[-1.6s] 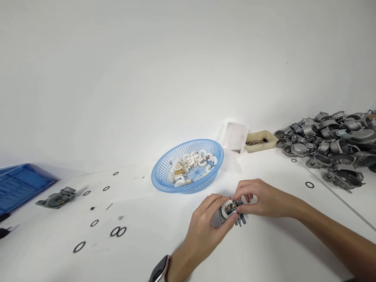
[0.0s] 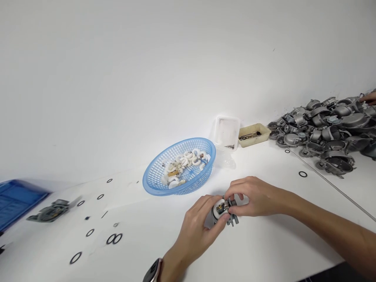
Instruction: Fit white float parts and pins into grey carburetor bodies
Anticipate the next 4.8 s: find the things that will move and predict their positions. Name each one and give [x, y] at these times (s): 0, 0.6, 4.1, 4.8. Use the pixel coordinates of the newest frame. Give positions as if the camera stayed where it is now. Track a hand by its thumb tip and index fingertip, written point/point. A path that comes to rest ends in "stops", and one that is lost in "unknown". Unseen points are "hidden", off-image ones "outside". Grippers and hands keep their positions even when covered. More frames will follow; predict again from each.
grey carburetor body with white float: [224, 211] [224, 211] outside hidden
grey carburetor body: [51, 211] [51, 211] [213, 239] [218, 234]
left hand: [224, 210]/[226, 200] [216, 214]/[215, 195] [202, 258]/[222, 210] [216, 247]/[226, 201]
right hand: [232, 209]/[230, 208] [229, 229]/[214, 202] [374, 165]/outside [224, 254]/[213, 223]

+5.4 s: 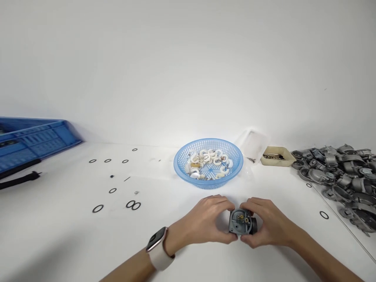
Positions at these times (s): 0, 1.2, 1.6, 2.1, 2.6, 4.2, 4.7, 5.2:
white ring-shaped float: hidden hidden [222, 163] [254, 210] [244, 216] [242, 220] stops
left hand: [233, 239]/[235, 216] [240, 242]/[232, 219] [241, 241]/[230, 219] [233, 219]/[231, 203] [242, 225]/[241, 209] [237, 229]/[242, 216] [239, 230]/[241, 218] [240, 232]/[241, 218]
right hand: [243, 237]/[242, 218] [218, 169]/[218, 165] [214, 164]/[215, 165] [245, 217]/[240, 215] [248, 211]/[251, 216] unknown

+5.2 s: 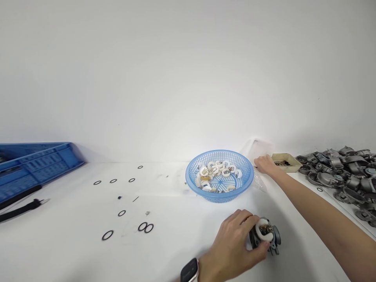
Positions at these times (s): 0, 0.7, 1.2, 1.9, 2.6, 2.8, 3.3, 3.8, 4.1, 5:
left hand: [265, 244]/[263, 229] [263, 240]/[265, 223] [263, 236]/[266, 224] [262, 238]/[265, 223] [264, 237]/[267, 223] [263, 237]/[267, 224] [262, 238]/[267, 223] [261, 243]/[266, 221] stops

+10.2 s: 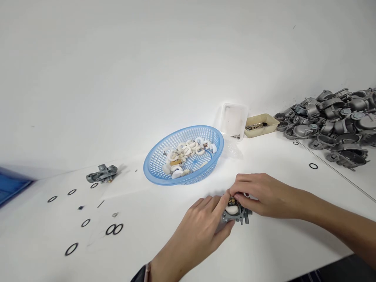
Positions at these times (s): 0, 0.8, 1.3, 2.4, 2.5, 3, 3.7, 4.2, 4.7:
left hand: [231, 217]/[233, 195] [229, 218]/[234, 199] [228, 219]/[233, 200] [229, 219]/[233, 198] [229, 219]/[233, 197] [227, 222]/[231, 195] [226, 224]/[231, 197] [230, 220]/[232, 195] [230, 219]/[233, 199]

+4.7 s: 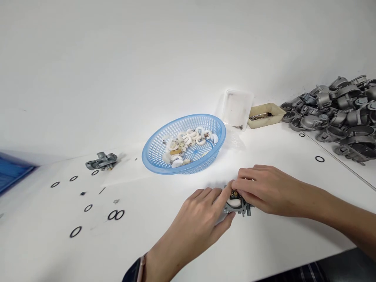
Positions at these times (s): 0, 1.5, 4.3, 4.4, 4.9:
grey carburetor body: [102, 162] [102, 162] [85, 153] [74, 142] [228, 188]
left hand: [230, 210]/[234, 190] [227, 215]/[229, 187] [102, 150]/[77, 149] [97, 141]/[68, 138] [223, 192]/[224, 177]
right hand: [241, 188]/[237, 195] [238, 220]/[227, 190] [252, 170]/[252, 178] [252, 171]/[250, 178] [245, 198]/[237, 174]

